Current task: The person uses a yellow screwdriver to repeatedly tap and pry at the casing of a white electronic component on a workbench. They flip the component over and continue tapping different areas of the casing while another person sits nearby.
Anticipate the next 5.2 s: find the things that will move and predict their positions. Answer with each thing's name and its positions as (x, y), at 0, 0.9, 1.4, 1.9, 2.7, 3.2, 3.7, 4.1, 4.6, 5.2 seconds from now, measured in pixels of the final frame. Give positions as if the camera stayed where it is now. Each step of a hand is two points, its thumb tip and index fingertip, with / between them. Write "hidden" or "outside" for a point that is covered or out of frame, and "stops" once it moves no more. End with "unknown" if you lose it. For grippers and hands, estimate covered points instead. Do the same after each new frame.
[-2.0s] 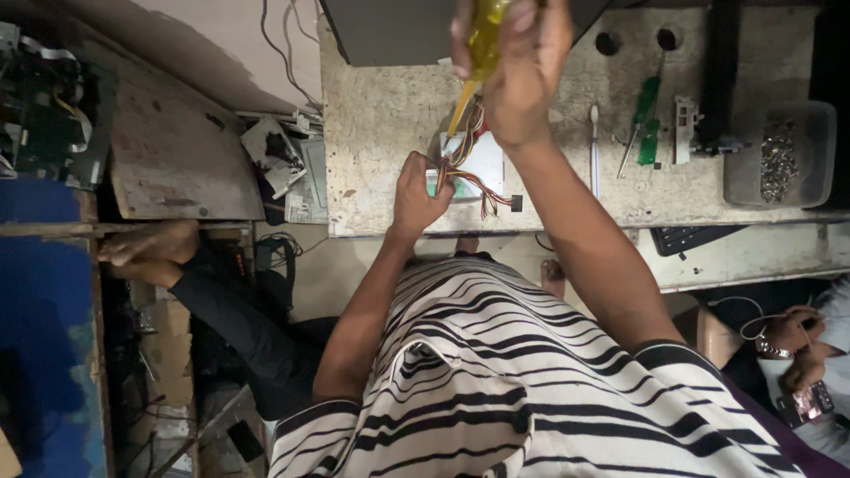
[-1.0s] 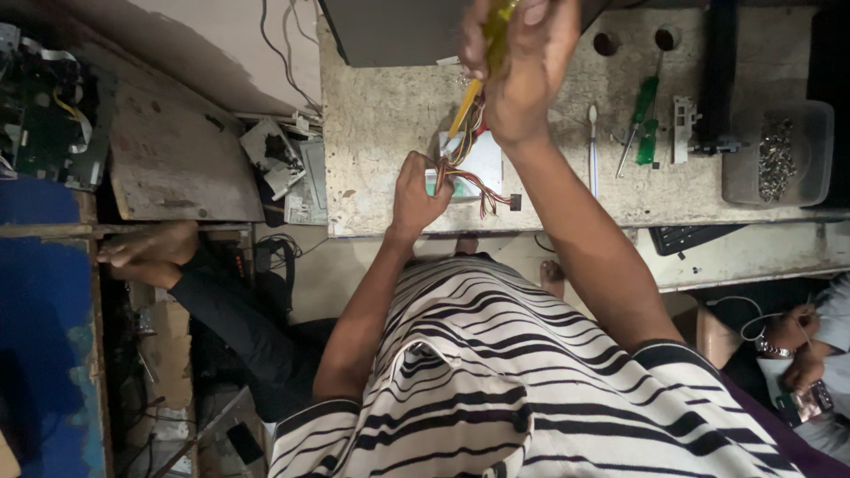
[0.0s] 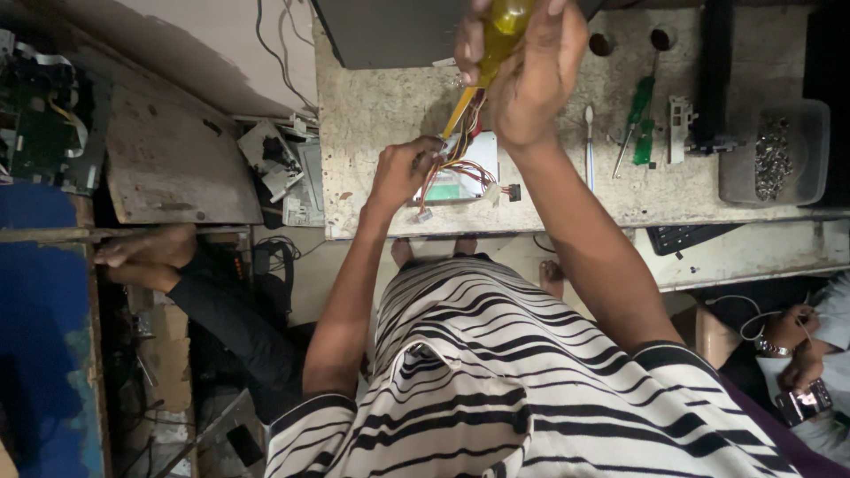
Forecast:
long yellow screwdriver: (475, 85) (476, 90) (514, 83) (698, 156) (677, 221) (752, 237) (664, 180) (609, 188) (609, 168) (609, 168)
white metal power supply unit with wires: (461, 169) (462, 169) (464, 173) (464, 173) (464, 173) (464, 173) (464, 173) (464, 173) (465, 175) (467, 192)
left hand: (431, 155)/(439, 142) (435, 156)/(442, 146) (433, 153)/(444, 146) (432, 155)/(429, 150) (423, 107)/(432, 99) (441, 100)/(436, 89) (419, 110)/(416, 98) (380, 175)/(383, 166) (428, 210)/(433, 167) (417, 226)/(427, 192)
right hand: (554, 15)/(514, 8) (517, 28)/(504, 4) (641, 16)/outside outside/(830, 118) (786, 199)/(740, 189) outside (679, 239)/(696, 247) (625, 231)/(634, 230) (514, 168)/(513, 156) (480, 206)/(499, 164)

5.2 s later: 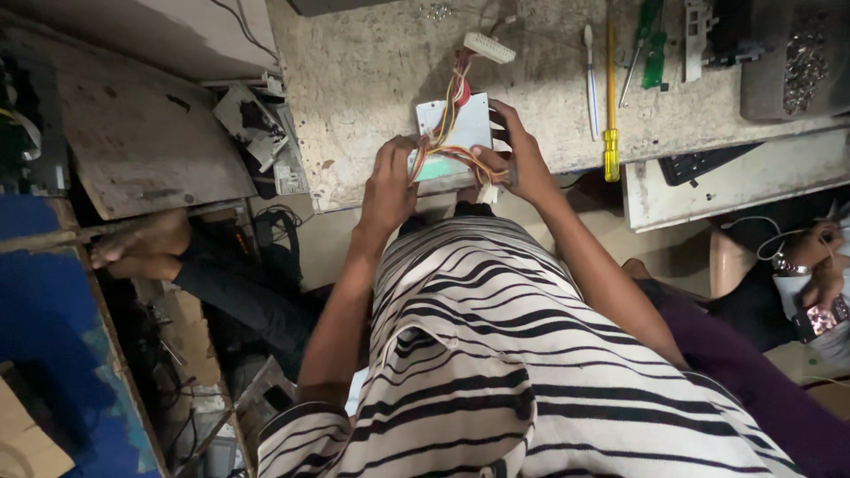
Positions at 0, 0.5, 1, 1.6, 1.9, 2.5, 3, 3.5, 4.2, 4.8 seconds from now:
white metal power supply unit with wires: (452, 139) (453, 140) (453, 142) (455, 150) (454, 152) (455, 152) (457, 156) (456, 153) (387, 184) (357, 150)
left hand: (408, 181)/(413, 142) (410, 185)/(414, 147) (413, 190)/(418, 158) (421, 198)/(420, 174) (429, 201)/(421, 184) (429, 201)/(424, 178) (430, 203)/(428, 184) (431, 208)/(439, 185) (397, 218)/(381, 181) (396, 187)/(377, 172)
right hand: (472, 150)/(487, 100) (518, 88)/(512, 80) (542, 28)/(536, 19) (516, 40)/(522, 19) (509, 35)/(506, 25) (544, 27)/(547, 17) (511, 136)/(484, 145) (510, 147)/(492, 140) (442, 142)/(386, 126) (449, 141)/(441, 99)

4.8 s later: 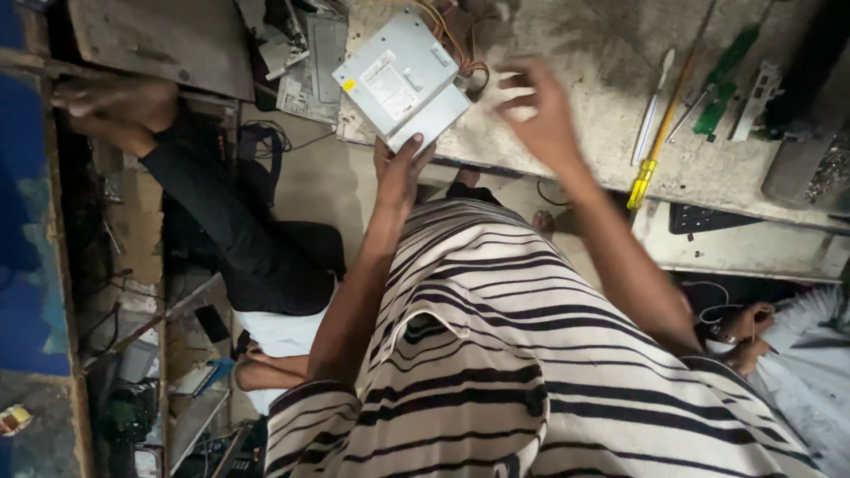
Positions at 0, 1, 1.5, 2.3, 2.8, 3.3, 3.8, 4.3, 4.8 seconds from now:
white metal power supply unit with wires: (402, 82) (443, 104) (455, 111) (454, 88) (447, 108) (444, 106) (444, 101) (453, 74) (433, 53)
left hand: (417, 140)/(400, 118) (419, 167)/(399, 113) (405, 147)/(405, 109) (419, 145)/(393, 97) (402, 119)/(421, 95) (398, 112)/(409, 85) (399, 105)/(408, 74) (405, 79)/(426, 54) (412, 83)/(422, 51)
right hand: (493, 109)/(502, 63) (459, 164)/(460, 84) (466, 172)/(474, 99) (472, 132)/(490, 42) (494, 102)/(515, 37) (475, 166)/(501, 103) (475, 167)/(502, 98) (499, 130)/(518, 69) (475, 114)/(500, 60)

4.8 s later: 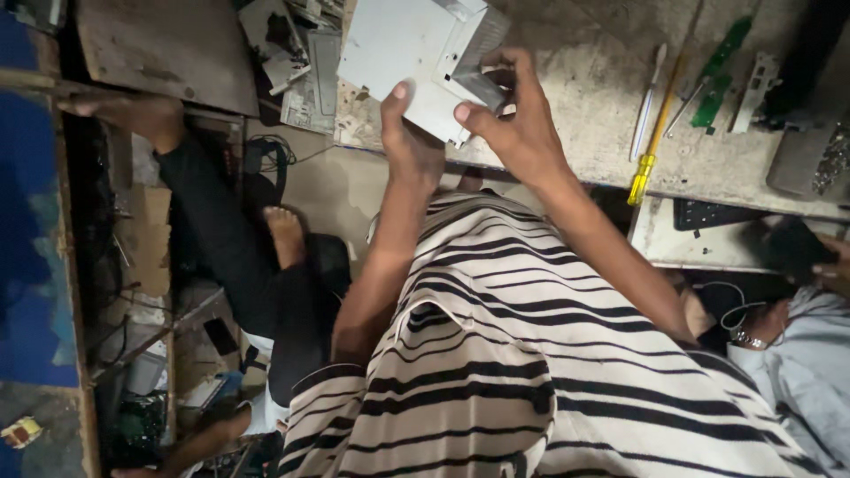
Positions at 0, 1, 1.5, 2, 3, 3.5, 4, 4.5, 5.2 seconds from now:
white metal power supply unit with wires: (418, 58) (462, 93) (448, 103) (457, 110) (480, 92) (473, 60) (482, 46) (496, 34) (481, 87)
left hand: (399, 89)/(410, 58) (430, 123)/(409, 33) (397, 118)/(406, 75) (407, 125)/(424, 63) (425, 79)/(433, 12) (340, 28)/outside (326, 59)/outside (427, 100)/(388, 14) (491, 165)/(522, 39)
right hand: (461, 115)/(485, 61) (509, 117)/(541, 22) (501, 157)/(552, 50) (506, 175)/(572, 48) (536, 124)/(576, 37) (591, 81)/(648, 17) unknown

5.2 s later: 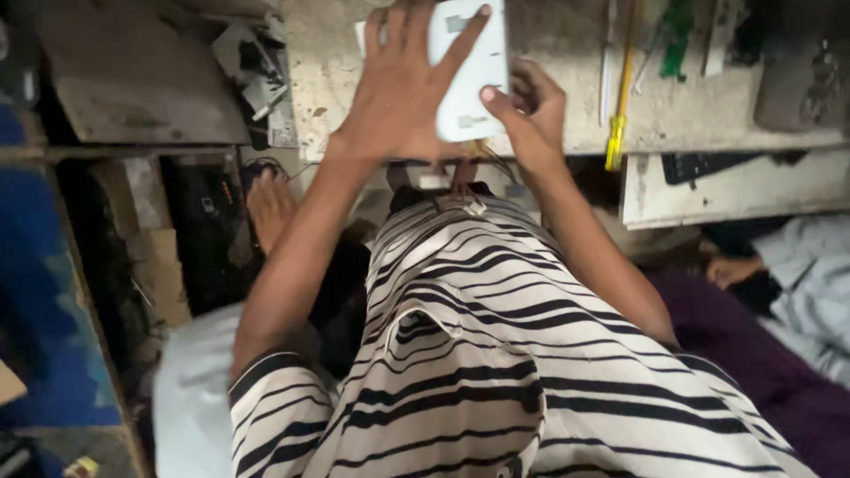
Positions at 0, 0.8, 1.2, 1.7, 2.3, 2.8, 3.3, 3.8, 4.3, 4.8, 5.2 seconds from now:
long yellow screwdriver: hidden (629, 106) (662, 126) (598, 123) (452, 96) (440, 78) (430, 119) (422, 155) (421, 164) (428, 167) (441, 152)
white metal power supply unit with wires: (441, 69) (419, 98) (434, 98) (437, 101) (444, 87) stops
left hand: (473, 147)/(476, 10) (415, 161)/(432, 61) (426, 158)/(448, 62) (450, 164)/(464, 74) (411, 35)/(440, 54) outside/(405, 26) unknown
right hand: (489, 90)/(496, 64) (623, 139)/(635, 135) (649, 160)/(655, 159) (589, 168)/(604, 162) (479, 157)/(482, 139) (468, 156)/(476, 151) (482, 207)/(477, 214) (566, 141)/(575, 126) (556, 161)/(572, 134) (528, 183)/(539, 157) (543, 184)/(541, 158)

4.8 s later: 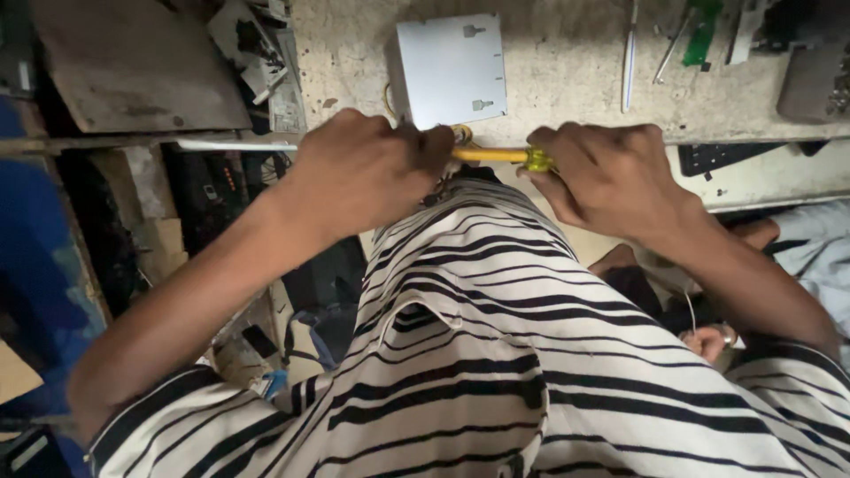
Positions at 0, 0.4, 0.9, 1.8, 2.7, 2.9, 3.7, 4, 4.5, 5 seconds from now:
long yellow screwdriver: (432, 153) (444, 137) (613, 168) (617, 169) (637, 122) (630, 117) (644, 150) (558, 191) stops
white metal power supply unit with wires: (450, 70) (450, 70) (444, 80) (440, 87) (437, 91) (439, 89) (435, 78) (429, 66) (448, 60) (452, 59)
left hand: (424, 161)/(433, 128) (456, 140)/(453, 123) (455, 140)/(476, 34) (447, 147)/(460, 51) (443, 152)/(465, 55) (442, 151)/(465, 52) (444, 141)/(450, 37) (457, 118)/(420, 24) (474, 108)/(437, 21) (473, 112)/(442, 24)
right hand: (534, 169)/(545, 143) (548, 171)/(547, 143) (679, 206)/(698, 204) (685, 205)/(716, 200) (723, 128)/(734, 119) (695, 135)/(708, 122) (710, 185)/(713, 174) (605, 257)/(599, 262) (581, 254)/(587, 245) (583, 257)/(577, 254)

